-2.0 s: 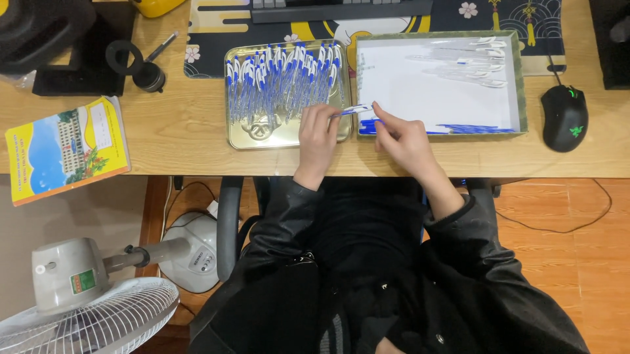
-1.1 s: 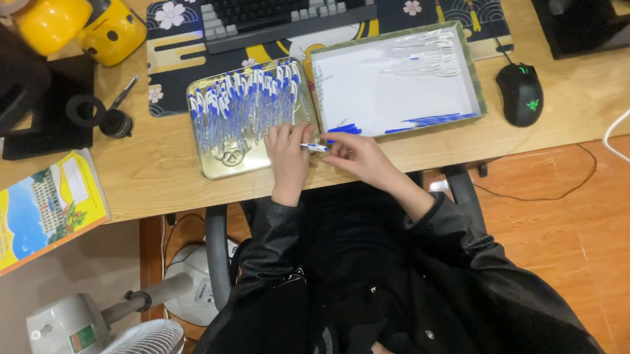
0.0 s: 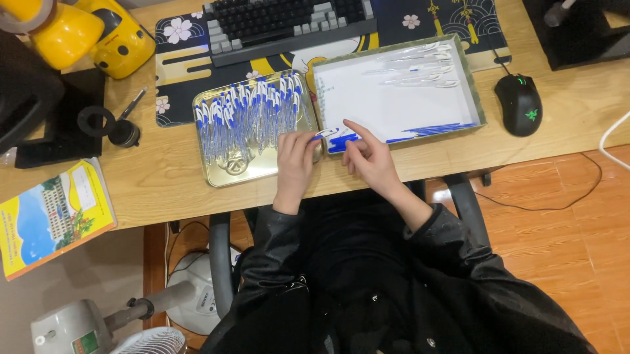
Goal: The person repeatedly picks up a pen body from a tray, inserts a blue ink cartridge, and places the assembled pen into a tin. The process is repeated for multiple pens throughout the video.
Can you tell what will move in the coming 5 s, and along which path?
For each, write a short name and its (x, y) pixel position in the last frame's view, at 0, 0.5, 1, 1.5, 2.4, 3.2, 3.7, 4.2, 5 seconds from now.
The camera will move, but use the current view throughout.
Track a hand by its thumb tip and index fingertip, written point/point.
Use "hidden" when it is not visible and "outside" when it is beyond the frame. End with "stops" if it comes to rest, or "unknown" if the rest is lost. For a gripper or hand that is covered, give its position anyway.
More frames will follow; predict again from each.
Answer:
clear pen with white clip: (320, 136) (314, 137) (262, 124) hidden hidden hidden hidden hidden hidden
clear pen with white clip: (427, 84) (427, 84) (427, 84) (385, 103) (304, 141) (309, 147) (312, 140) stops
left hand: (318, 142)/(318, 134) (315, 141)/(311, 128) (279, 138)/(264, 117) (300, 137)/(303, 125) (305, 145)/(297, 129) (315, 149)/(311, 141) (317, 144)/(310, 135) stops
right hand: (349, 144)/(342, 124) (345, 150)/(334, 128) (382, 121)/(370, 115) (418, 84)/(408, 76) (331, 143)/(324, 135) (344, 94)/(332, 86) (332, 135)/(327, 129) (364, 121)/(355, 115) (412, 100)/(413, 99)

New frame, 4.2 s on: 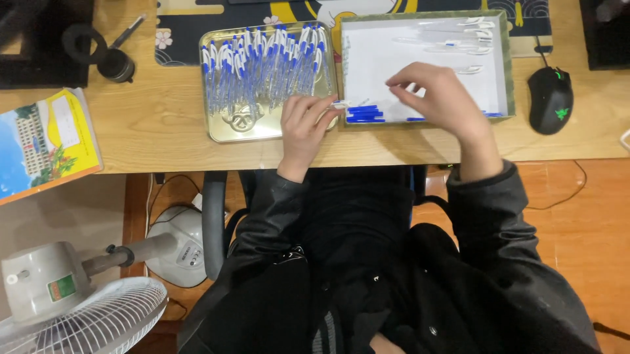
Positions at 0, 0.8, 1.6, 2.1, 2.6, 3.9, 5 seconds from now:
thin blue ink cartridge: hidden (456, 89) (396, 82) (389, 86) (361, 94) hidden hidden
blue pen plunger: hidden hidden hidden hidden hidden (384, 97) (363, 96)
right hand: (396, 91)/(387, 83) (451, 76)/(452, 74) (426, 66)/(438, 63) (409, 73)/(419, 70) (375, 92)/(377, 87) (374, 101)/(365, 94) (362, 104)/(365, 76)

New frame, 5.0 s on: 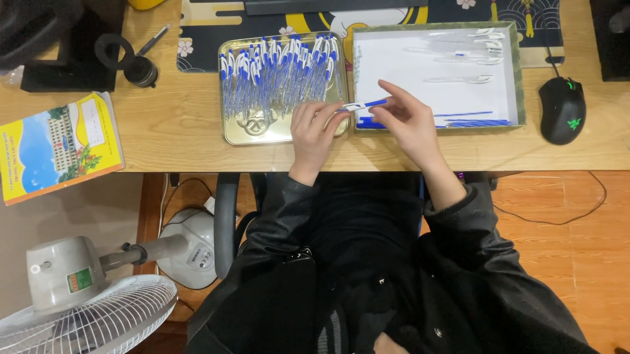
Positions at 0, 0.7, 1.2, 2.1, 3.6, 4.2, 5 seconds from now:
clear pen with white clip: (460, 79) (460, 79) (460, 79) (460, 79) (346, 100) (332, 107) (342, 108)
left hand: (347, 112)/(342, 103) (352, 115)/(344, 105) (354, 117)/(344, 104) (351, 116)/(345, 104) (349, 107)/(345, 84) (330, 102)/(329, 82) (330, 91)/(330, 82)
right hand: (373, 111)/(377, 84) (389, 125)/(389, 94) (383, 137)/(378, 107) (378, 138)/(370, 108) (360, 106)/(361, 93) (362, 57)/(360, 48) (371, 63)/(368, 49)

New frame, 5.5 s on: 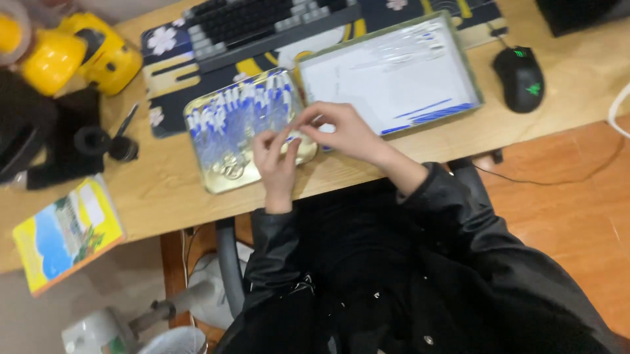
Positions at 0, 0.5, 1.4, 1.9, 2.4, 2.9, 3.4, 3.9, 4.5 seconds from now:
clear pen with white clip: (288, 141) (282, 146) (287, 144) (280, 145) (281, 147) (280, 146) (280, 145) (282, 145) (257, 124)
thin blue ink cartridge: (423, 108) (423, 108) (423, 108) (423, 108) (423, 108) (423, 108) (423, 108) (412, 113) (398, 118)
left hand: (298, 138)/(288, 127) (299, 139)/(287, 143) (299, 138)/(288, 143) (297, 141)/(286, 142) (299, 145)/(286, 144) (297, 142)/(284, 145) (297, 140)/(284, 144) (299, 140)/(287, 145) (266, 127)/(262, 111)
right hand: (299, 132)/(294, 124) (295, 140)/(293, 130) (298, 143)/(297, 135) (449, 334)/(421, 287) (513, 314)/(503, 305) (337, 147)/(336, 137) (340, 141)/(338, 135) (403, 126)/(404, 120) (401, 125)/(401, 123)

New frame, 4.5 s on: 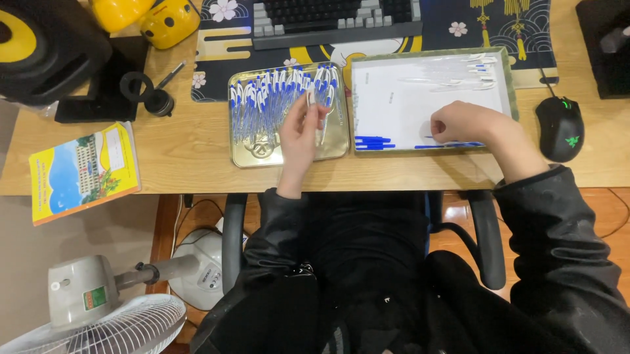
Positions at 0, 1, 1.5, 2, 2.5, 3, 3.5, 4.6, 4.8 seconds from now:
clear pen with white clip: hidden hidden hidden (458, 86) (458, 86) (458, 86) (427, 85) (356, 119) (354, 116)
thin blue ink cartridge: (433, 136) (406, 110) (384, 117) (377, 111) (364, 108) hidden hidden hidden hidden
left hand: (316, 109)/(316, 94) (367, 110)/(375, 99) (373, 120)/(374, 116) (363, 115)/(363, 111) (358, 114)/(359, 108) (357, 111)/(356, 104) (350, 108)/(353, 100) (365, 121)/(366, 113) (363, 119)/(366, 109)
right hand: (438, 141)/(438, 140) (407, 117)/(400, 109) (384, 121)/(378, 119) (397, 113)/(391, 107) (387, 83)/(377, 68) (379, 106)/(373, 95) (426, 86)/(425, 81) (372, 111)/(368, 107) (370, 106)/(367, 104)

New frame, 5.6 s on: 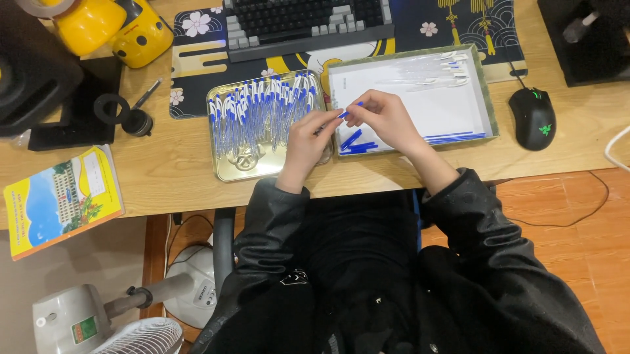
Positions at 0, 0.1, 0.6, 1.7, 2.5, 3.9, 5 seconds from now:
clear pen with white clip: (331, 121) (331, 123) (326, 125) (334, 122) (333, 125) (345, 157) (256, 123)
left hand: (340, 121)/(342, 113) (342, 123)/(344, 114) (343, 126)/(345, 114) (345, 125)/(345, 116) (348, 131)/(344, 115) (326, 159)/(330, 155) (264, 125)/(261, 117)
right hand: (348, 107)/(347, 109) (348, 107)/(348, 107) (353, 99)/(350, 97) (356, 112)/(351, 108) (349, 125)/(345, 113) (375, 154)/(382, 127) (414, 92)/(409, 84)

